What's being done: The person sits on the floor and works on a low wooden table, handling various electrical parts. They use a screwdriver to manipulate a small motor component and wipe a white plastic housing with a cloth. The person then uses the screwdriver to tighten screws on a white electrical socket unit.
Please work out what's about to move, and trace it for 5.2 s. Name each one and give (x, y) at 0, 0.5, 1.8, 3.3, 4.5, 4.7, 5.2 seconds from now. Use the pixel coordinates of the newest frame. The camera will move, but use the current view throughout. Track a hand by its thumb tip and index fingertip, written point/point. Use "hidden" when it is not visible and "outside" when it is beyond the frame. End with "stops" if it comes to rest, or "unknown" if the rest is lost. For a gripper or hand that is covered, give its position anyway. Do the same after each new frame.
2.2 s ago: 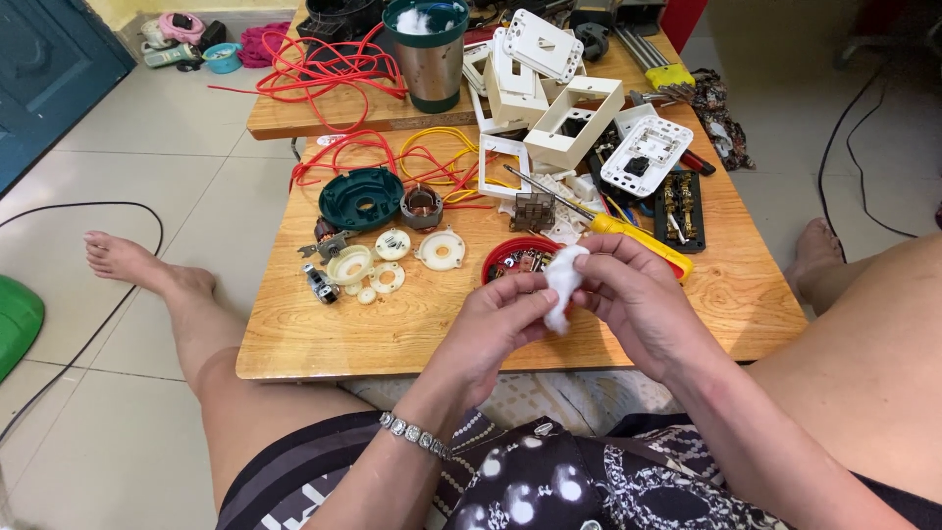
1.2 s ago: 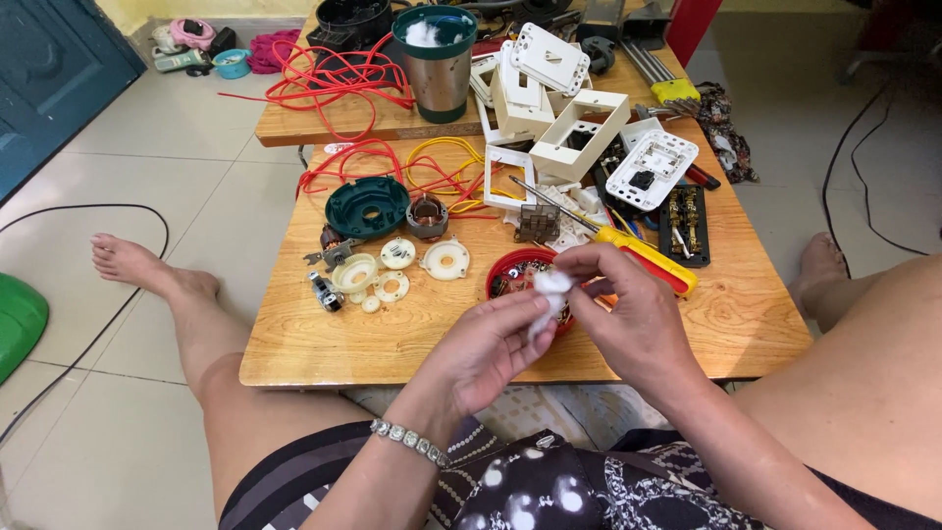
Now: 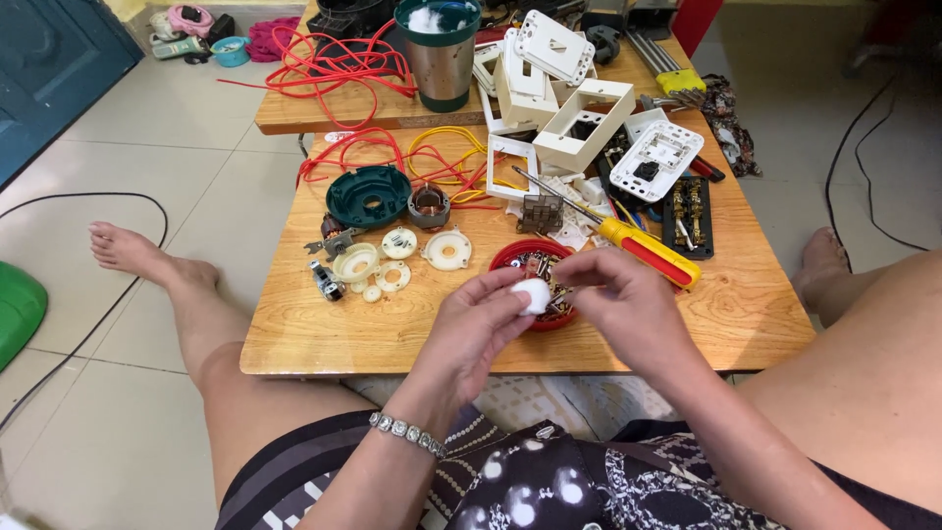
white cotton wad: (531, 296) (543, 300) (602, 250) (617, 264) (572, 359) (601, 340) (584, 327)
red round dish of screws: (533, 280) (533, 280) (501, 266) (495, 253) stops
white electrical socket unit: (656, 160) (656, 160) (656, 160) (595, 218) (554, 313) stops
left hand: (530, 295)/(519, 270) (535, 295)/(526, 277) (535, 305)/(488, 232) (506, 288)/(491, 237) (488, 300)/(477, 234) (532, 332)/(503, 278) (586, 369)/(533, 288)
right hand: (572, 300)/(558, 271) (543, 304)/(541, 277) (603, 243)/(605, 237) (625, 254)/(622, 246) (569, 349)/(561, 346) (601, 329)/(592, 326) (582, 345)/(584, 317)

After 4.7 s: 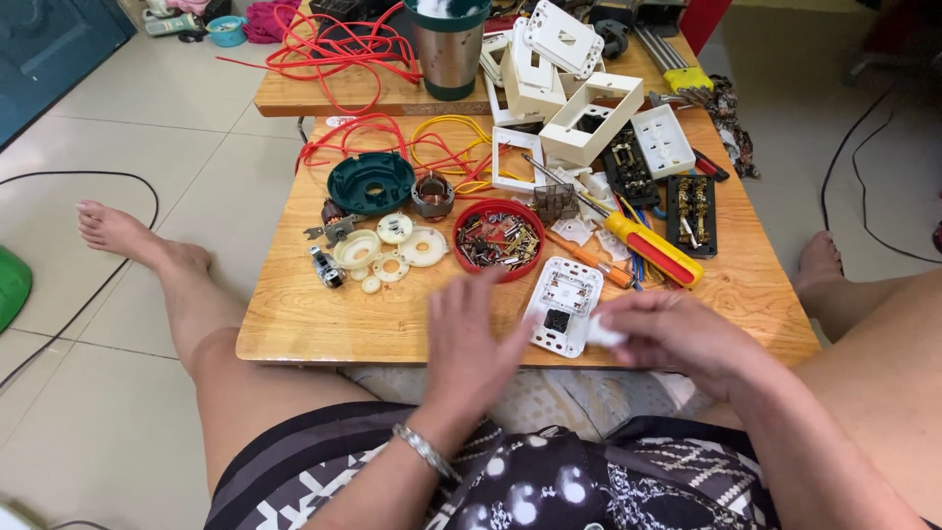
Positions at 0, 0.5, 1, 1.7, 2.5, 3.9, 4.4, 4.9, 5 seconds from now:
white cotton wad: (603, 333) (586, 319) (578, 322) (570, 329) (569, 329) (572, 248) (573, 258) (607, 279) (605, 274)
left hand: (535, 322)/(508, 267) (589, 360)/(536, 278) (585, 353)/(531, 274) (583, 348)/(526, 271) (582, 347)/(523, 272) (580, 349)/(532, 273) stops
right hand: (604, 321)/(595, 318) (584, 337)/(586, 309) (577, 328)/(584, 325) (577, 329)/(575, 332) (575, 333)/(573, 333) (578, 250)/(577, 241) (580, 263)/(574, 258) (621, 286)/(616, 279) (609, 285)/(607, 273)

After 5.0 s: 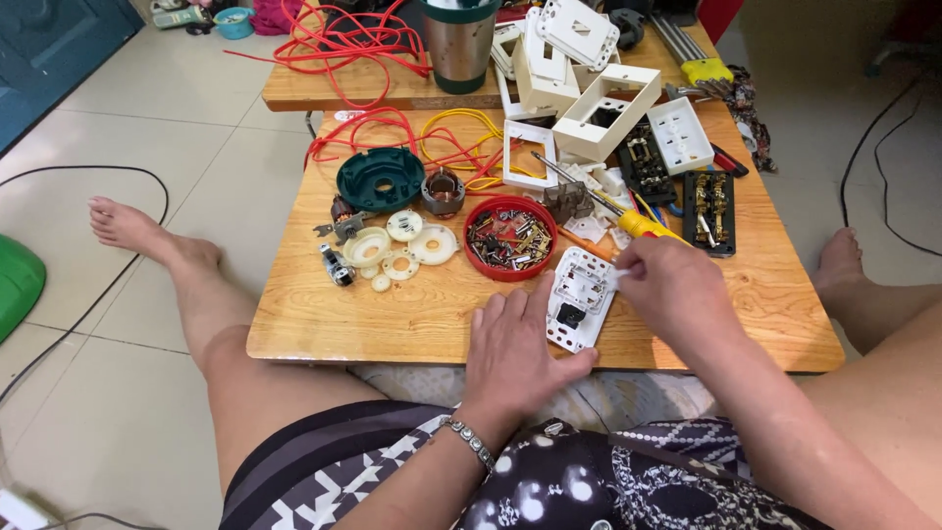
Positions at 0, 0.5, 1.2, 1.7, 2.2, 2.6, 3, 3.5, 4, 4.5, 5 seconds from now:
white cotton wad: (621, 274) (613, 271) (616, 276) (612, 281) (593, 318) (579, 274) (595, 291) hidden hidden hidden (612, 276)
right hand: (626, 286)/(623, 273) (621, 278)/(618, 264) (621, 281)/(620, 277) (616, 279)/(623, 280) (604, 304)/(602, 312) (586, 280)/(584, 274) (602, 284)/(600, 285) (577, 281)/(573, 272) (575, 288)/(572, 281) (576, 294)/(569, 286) (621, 279)/(615, 274)

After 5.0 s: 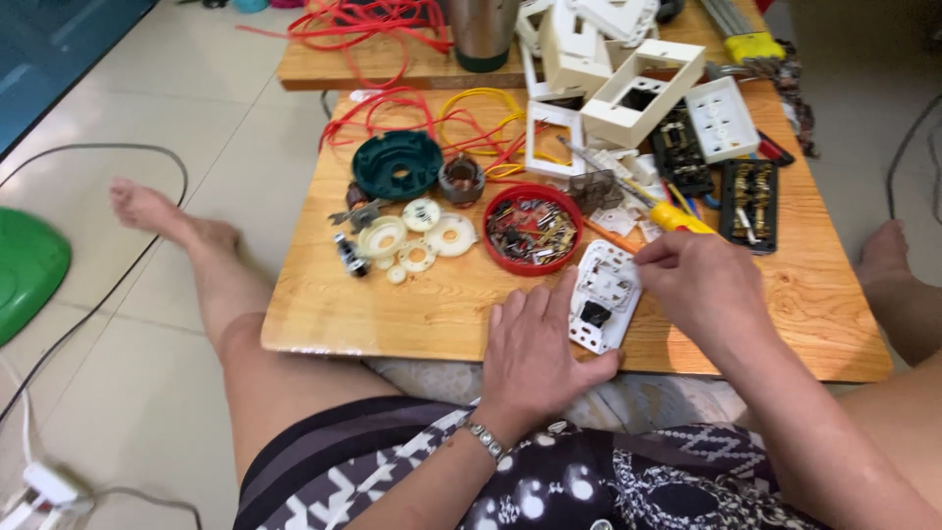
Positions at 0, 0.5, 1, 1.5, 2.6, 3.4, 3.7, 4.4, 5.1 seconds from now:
white cotton wad: (636, 274) (625, 278) (614, 281) (609, 284) (582, 256) (579, 268) (582, 264) (578, 271) (573, 292)
left hand: (625, 358)/(569, 270) (618, 353)/(567, 266) (616, 356)/(560, 270) (616, 356)/(560, 269) (619, 359)/(567, 268) (621, 357)/(567, 268) (622, 357)/(567, 268) (622, 357)/(566, 273) (621, 357)/(570, 290)
right hand: (646, 278)/(639, 271) (632, 287)/(625, 287) (618, 291)/(624, 284) (611, 290)/(621, 294) (591, 267)/(588, 260) (584, 278)/(585, 267) (593, 269)/(597, 267) (587, 285)/(584, 282) (581, 297)/(584, 299)

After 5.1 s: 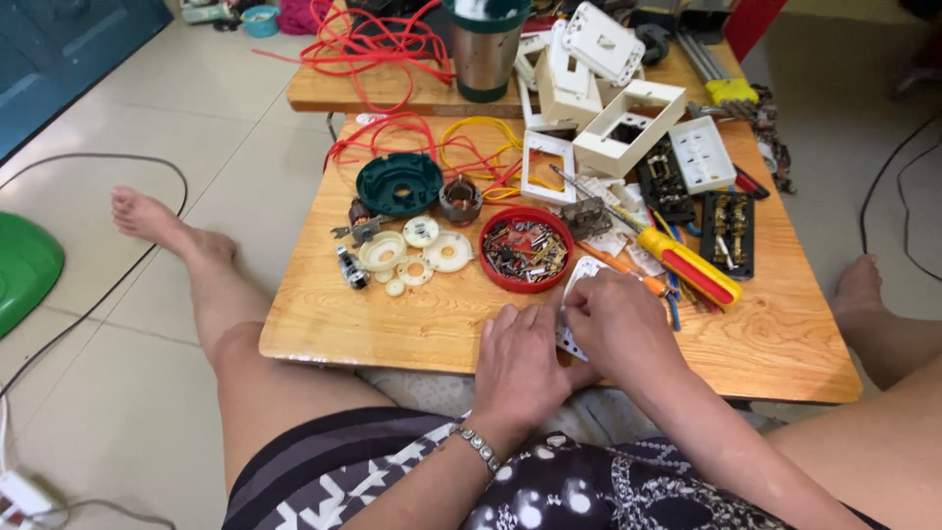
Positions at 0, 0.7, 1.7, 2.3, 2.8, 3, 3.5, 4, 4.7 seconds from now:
white cotton wad: (565, 309) (605, 329) (653, 281) (628, 312) (615, 317) (575, 309) hidden hidden (621, 315)
white electrical socket unit: (589, 308) (592, 307) (597, 286) (592, 325) (589, 327) (584, 326) (581, 328) (576, 330) (589, 323)
left hand: (611, 370)/(562, 307) (605, 361)/(558, 288) (555, 327)/(562, 283) (588, 374)/(568, 332) (590, 359)/(556, 293) (595, 361)/(561, 292) (598, 365)/(556, 276) (592, 364)/(558, 275) (595, 354)/(558, 293)
right hand: (573, 314)/(576, 316) (617, 328)/(615, 328) (660, 286)/(660, 285) (631, 316)/(632, 316) (624, 324)/(623, 313) (583, 315)/(582, 307) (575, 301)/(579, 298) (565, 304)/(568, 300) (632, 320)/(633, 315)

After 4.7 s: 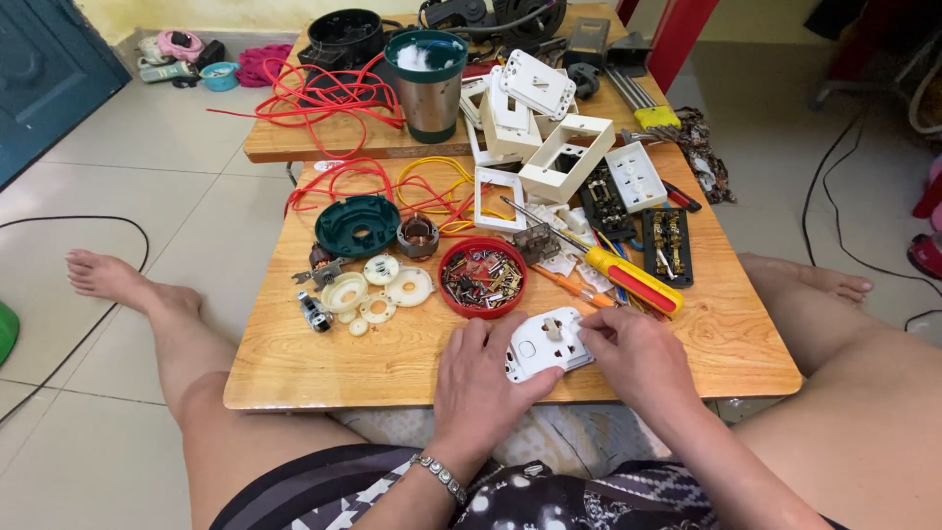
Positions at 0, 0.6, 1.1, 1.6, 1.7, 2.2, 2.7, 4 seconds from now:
white cotton wad: (578, 334) (579, 333) (584, 334) (593, 332) (600, 326) (571, 356) (565, 367) (561, 337)
right hand: (588, 338)/(590, 332) (585, 334)/(590, 330) (589, 345)/(592, 335) (598, 346)/(596, 333) (610, 341)/(606, 327) (572, 368)/(575, 361) (570, 372)/(574, 366) (567, 349)/(566, 339)

